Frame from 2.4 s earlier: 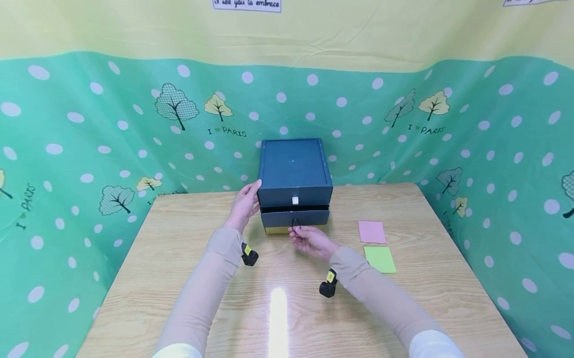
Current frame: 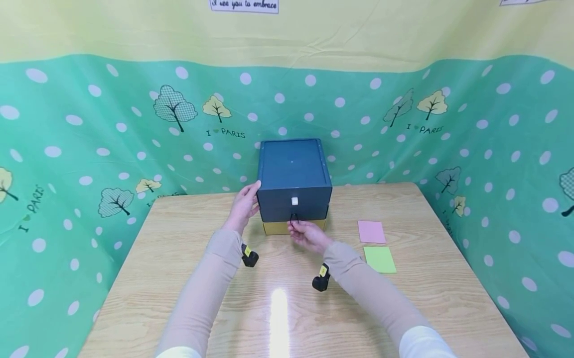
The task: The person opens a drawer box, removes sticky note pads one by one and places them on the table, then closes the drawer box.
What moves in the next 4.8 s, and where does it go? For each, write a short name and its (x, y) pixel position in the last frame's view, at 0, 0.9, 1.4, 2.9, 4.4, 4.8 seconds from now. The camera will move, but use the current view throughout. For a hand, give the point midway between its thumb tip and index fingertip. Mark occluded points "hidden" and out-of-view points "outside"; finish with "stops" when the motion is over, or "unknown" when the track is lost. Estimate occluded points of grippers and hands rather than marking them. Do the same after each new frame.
right hand: (286, 225) (285, 231) (285, 238) (294, 235) stops

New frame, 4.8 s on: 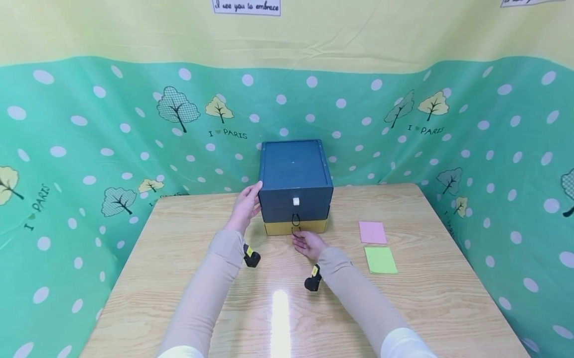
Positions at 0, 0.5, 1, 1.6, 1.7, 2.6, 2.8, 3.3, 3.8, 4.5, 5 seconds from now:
yellow drawer with black loop handle: (296, 227) (296, 227) (296, 227) (296, 230) (296, 230) (296, 233) (296, 234) (297, 235) (296, 238) (297, 241) (297, 243)
right hand: (291, 235) (291, 235) (291, 236) (290, 240) (290, 241) (291, 246) (291, 247) (292, 251) (293, 257) (293, 267) (292, 272)

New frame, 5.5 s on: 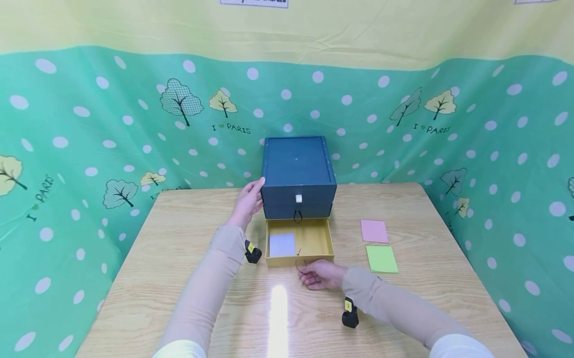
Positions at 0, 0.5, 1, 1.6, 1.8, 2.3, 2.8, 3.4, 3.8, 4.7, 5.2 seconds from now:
right hand: (295, 276) (297, 279) (298, 283) (298, 287) (299, 288) (299, 294) (298, 299) (301, 310) (299, 306) (291, 253) (283, 239)

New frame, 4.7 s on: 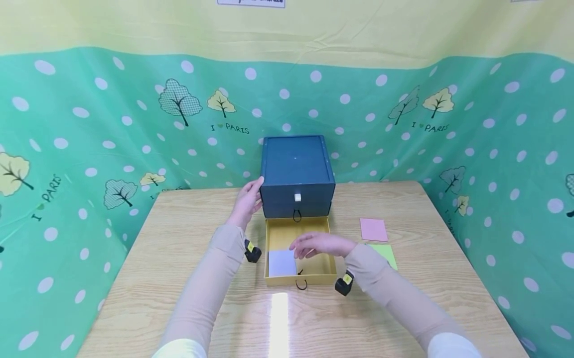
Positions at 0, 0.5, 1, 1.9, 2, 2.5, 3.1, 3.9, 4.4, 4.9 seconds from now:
right hand: (290, 252) (282, 238) (279, 241) (285, 250) (285, 250) (283, 254) (286, 257) (286, 260) (287, 259) (287, 255)

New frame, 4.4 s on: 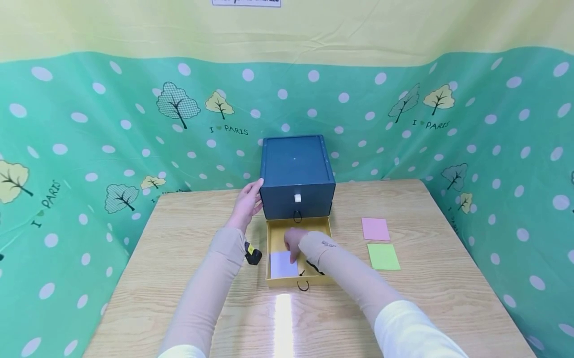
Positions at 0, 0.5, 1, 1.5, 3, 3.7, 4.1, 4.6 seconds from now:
pale blue sticky note pad: (284, 264) (284, 262) (284, 262) (284, 257) (286, 249) (295, 249) (298, 249) (308, 245)
right hand: (288, 260) (289, 256) (288, 254) (286, 246) (290, 239) (297, 238) (301, 238) (313, 234)

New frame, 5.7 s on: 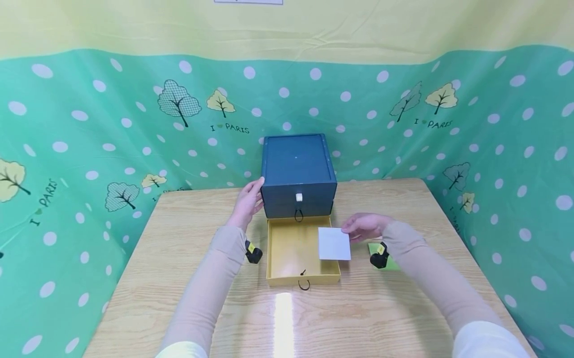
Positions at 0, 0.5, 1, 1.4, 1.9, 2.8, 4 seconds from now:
pale blue sticky note pad: (334, 244) (355, 247) (371, 250) (387, 263) (391, 281) (393, 289) (393, 291)
right hand: (338, 235) (359, 238) (379, 242) (394, 255) (397, 272) (399, 280) (403, 281)

